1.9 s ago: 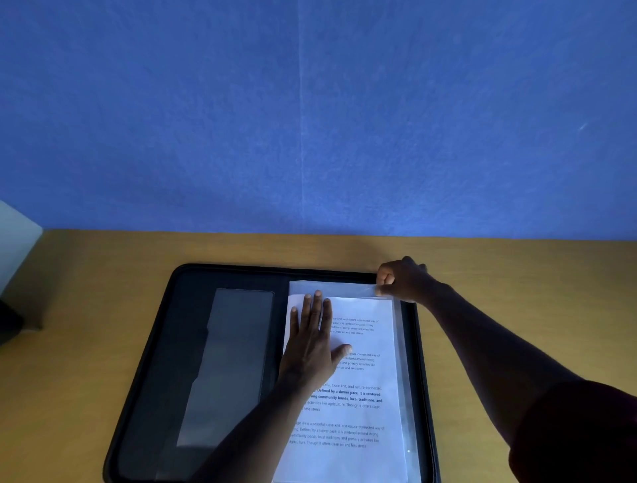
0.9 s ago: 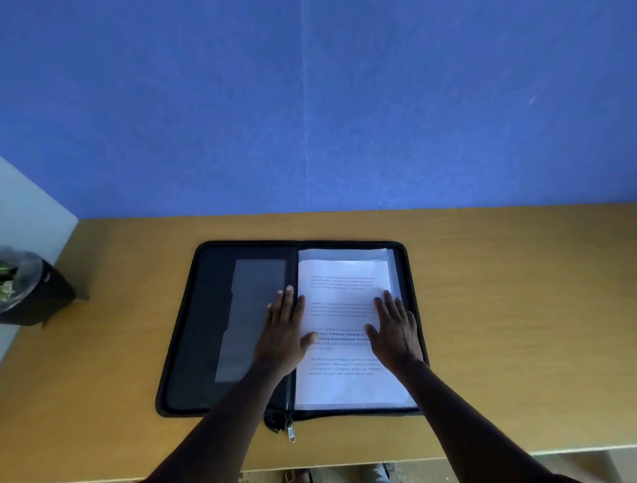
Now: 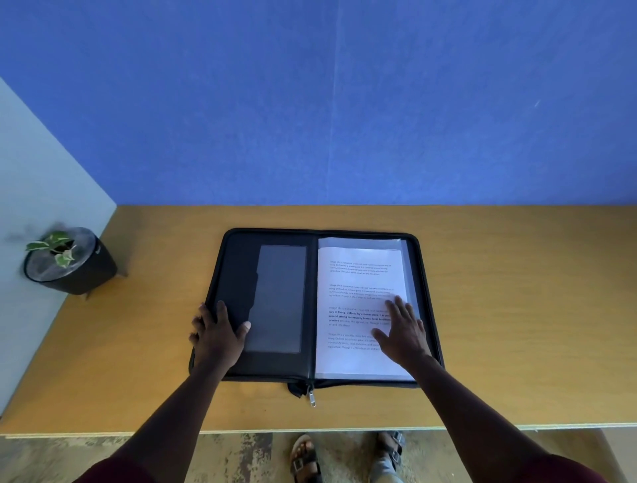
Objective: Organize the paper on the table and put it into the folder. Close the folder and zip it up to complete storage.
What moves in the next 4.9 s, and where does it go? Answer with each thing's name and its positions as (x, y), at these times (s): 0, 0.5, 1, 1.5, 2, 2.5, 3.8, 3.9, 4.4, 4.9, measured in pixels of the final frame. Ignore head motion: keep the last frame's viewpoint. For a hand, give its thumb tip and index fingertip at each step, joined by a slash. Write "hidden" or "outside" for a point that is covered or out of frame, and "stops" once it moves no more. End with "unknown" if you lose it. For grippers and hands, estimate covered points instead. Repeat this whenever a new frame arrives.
maroon and black zip folder: (316, 305) (315, 304) (319, 304) (324, 304) (342, 301) (378, 302) stops
left hand: (247, 323)/(217, 304) (233, 301)/(204, 297) (227, 268)/(202, 264) (231, 260)/(223, 238) (282, 243)/(279, 228) (366, 246)/(360, 244) (353, 334)/(327, 292) (353, 333)/(326, 292) (339, 339)/(317, 309) (307, 386)/(315, 363)
right hand: (373, 329)/(389, 298) (374, 331)/(389, 299) (373, 332)/(389, 300) (385, 328)/(394, 298) (394, 330)/(402, 298) (404, 315)/(402, 304) (420, 316)/(426, 300) (419, 315)/(424, 297) (420, 321)/(428, 298) (370, 366)/(364, 347)

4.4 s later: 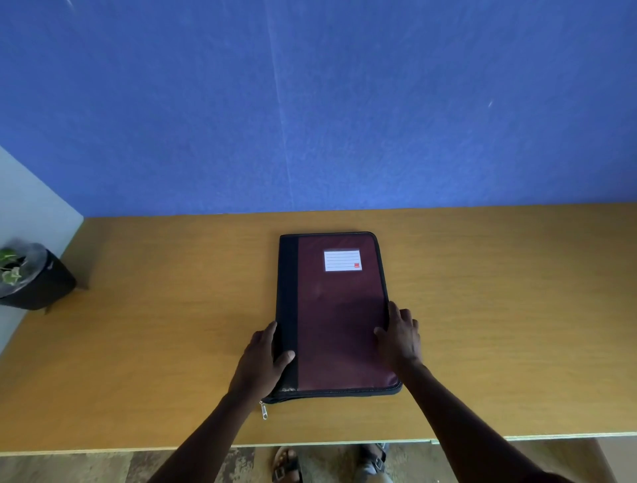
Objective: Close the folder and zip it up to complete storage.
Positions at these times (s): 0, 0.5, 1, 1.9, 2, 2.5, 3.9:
left hand: (291, 350)/(272, 319) (257, 400)/(266, 375) (254, 415)/(267, 400) (260, 411)/(260, 409) (258, 411)/(257, 410) (263, 403)/(257, 401) (265, 397)/(262, 389)
right hand: (378, 329)/(388, 305) (321, 378)/(317, 358) (262, 420)/(273, 404) (287, 399)/(284, 401) (294, 398)/(290, 400) (339, 401)/(338, 404) (413, 378)/(413, 380)

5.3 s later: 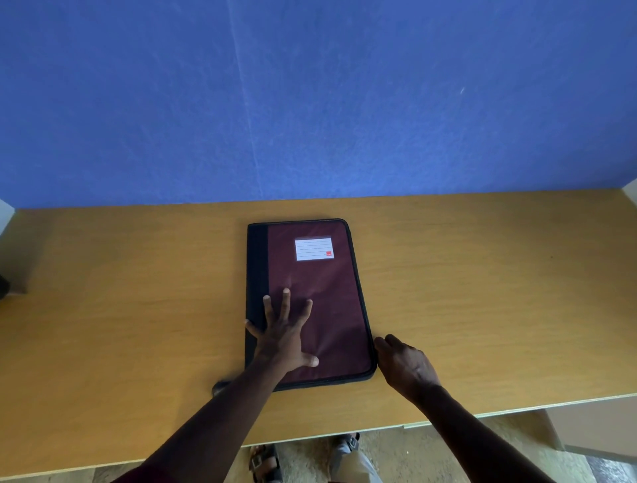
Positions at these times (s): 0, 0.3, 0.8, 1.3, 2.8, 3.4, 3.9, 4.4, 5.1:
maroon and black zip folder: (307, 300) (307, 300) (307, 299) (307, 298) (304, 278) (306, 279) (306, 279) (304, 277) (302, 274)
left hand: (318, 365)/(308, 301) (318, 365)/(308, 301) (317, 364)/(307, 300) (316, 341)/(298, 286) (284, 278)/(267, 221) (285, 280)/(267, 222) (284, 279)/(266, 223) (285, 278)/(267, 223) (284, 277)/(251, 223)
right hand: (380, 355)/(377, 349) (385, 365)/(383, 363) (376, 314)/(377, 314) (370, 285)/(370, 284) (354, 219)/(349, 218) (345, 213)/(345, 214) (332, 206)/(330, 203) (305, 205)/(302, 201) (257, 213)/(253, 210)

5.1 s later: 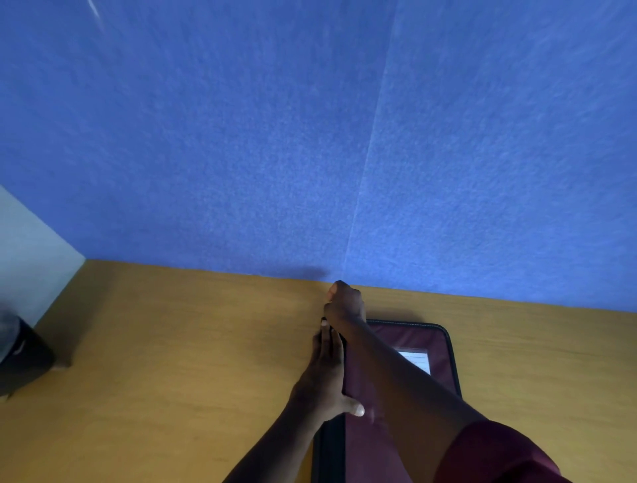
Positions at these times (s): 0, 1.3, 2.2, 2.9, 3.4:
maroon and black zip folder: (390, 408) (395, 446) (357, 442) (281, 394) (279, 394)
left hand: (365, 406)/(331, 322) (351, 444)/(313, 397) (302, 456)/(273, 408) (230, 409)/(210, 372) (252, 420)/(234, 370)
right hand: (336, 306)/(330, 299) (450, 427)/(465, 423) (419, 451)/(430, 451) (344, 411)/(351, 405) (319, 421)/(348, 380)

